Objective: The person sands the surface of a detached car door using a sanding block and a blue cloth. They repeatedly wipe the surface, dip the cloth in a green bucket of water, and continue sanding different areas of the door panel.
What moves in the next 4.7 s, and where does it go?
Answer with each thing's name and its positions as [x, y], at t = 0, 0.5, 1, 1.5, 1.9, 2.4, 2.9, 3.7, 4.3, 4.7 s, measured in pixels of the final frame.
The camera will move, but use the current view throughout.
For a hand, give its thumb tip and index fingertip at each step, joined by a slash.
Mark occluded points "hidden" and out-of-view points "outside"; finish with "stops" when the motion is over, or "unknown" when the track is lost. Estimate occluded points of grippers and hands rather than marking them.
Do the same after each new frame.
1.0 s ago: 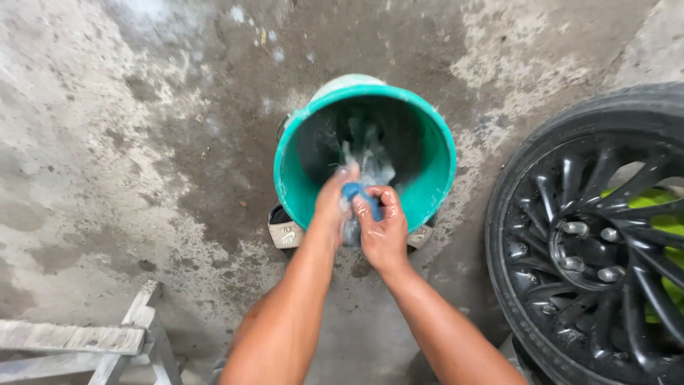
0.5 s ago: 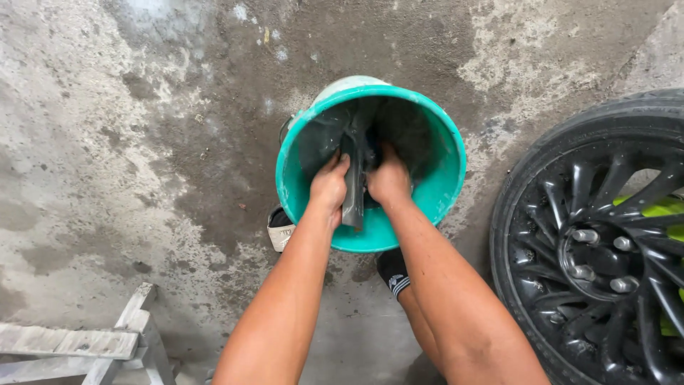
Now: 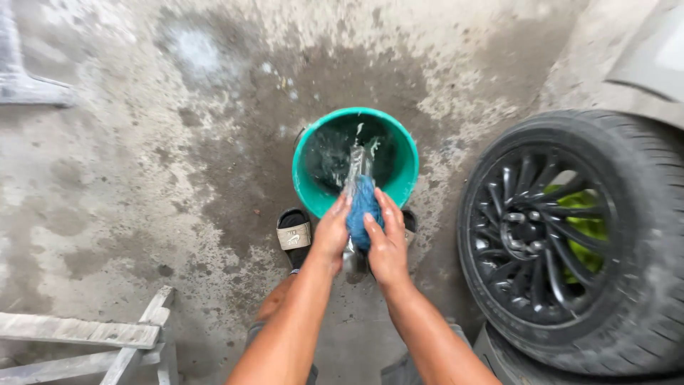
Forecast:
dark gray sanding block: [357, 212] [332, 289] outside outside outside outside outside outside outside outside
blue cloth: [363, 212] [366, 231] outside outside outside outside outside outside outside outside
left hand: [349, 202]/[355, 187] [324, 275]/[335, 240] outside outside outside outside outside outside outside outside
right hand: [367, 218]/[376, 192] [360, 226]/[360, 201] outside/[505, 384] outside outside outside outside outside outside outside

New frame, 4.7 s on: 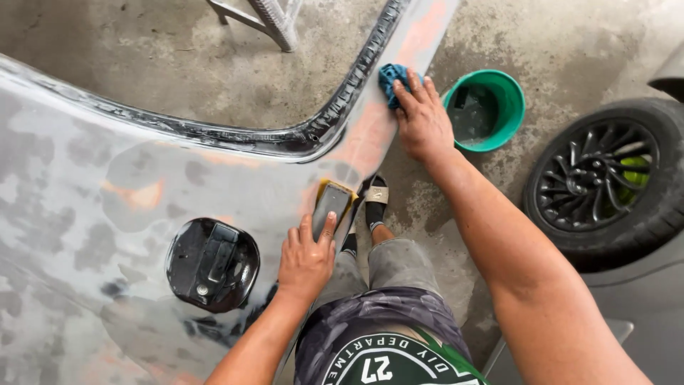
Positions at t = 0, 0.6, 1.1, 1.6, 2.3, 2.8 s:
dark gray sanding block: [326, 219] [344, 183] [341, 176] [351, 158] [343, 183] [389, 82]
blue cloth: [394, 84] [391, 106] [386, 115] [385, 117] [389, 117] [422, 118]
left hand: [331, 247]/[333, 212] [348, 203]/[353, 171] [346, 199]/[350, 165] [356, 179]/[361, 146] [347, 208]/[354, 175] [391, 110]/[396, 74]
right hand: [401, 113]/[397, 84] [398, 132]/[394, 105] [396, 142]/[387, 113] [396, 144]/[387, 115] [397, 146]/[390, 115] [424, 121]/[428, 106]

